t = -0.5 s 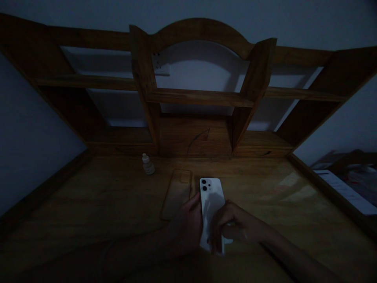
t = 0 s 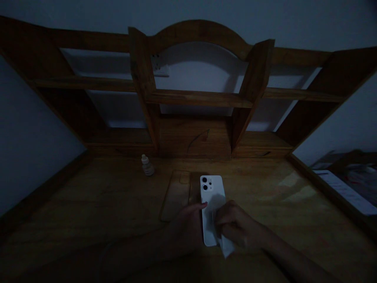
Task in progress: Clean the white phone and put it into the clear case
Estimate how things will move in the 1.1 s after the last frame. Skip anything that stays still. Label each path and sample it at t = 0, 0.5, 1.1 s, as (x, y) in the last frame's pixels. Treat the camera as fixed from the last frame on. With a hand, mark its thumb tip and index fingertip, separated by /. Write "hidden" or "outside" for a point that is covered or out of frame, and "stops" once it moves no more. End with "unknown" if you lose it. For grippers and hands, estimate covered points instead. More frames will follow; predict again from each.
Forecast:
white cleaning wipe: (224, 240) (227, 227) (227, 200)
right hand: (221, 233)/(233, 237) (223, 218)/(231, 229) (236, 198)/(228, 207)

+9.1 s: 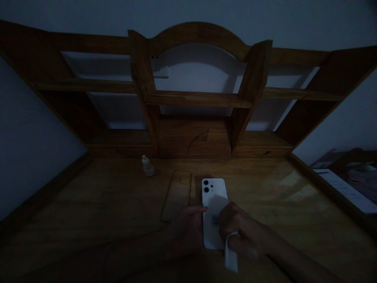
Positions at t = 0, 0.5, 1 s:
white cleaning wipe: (231, 252) (234, 227) (232, 192)
right hand: (224, 244)/(235, 251) (231, 218)/(240, 228) (241, 186)/(230, 181)

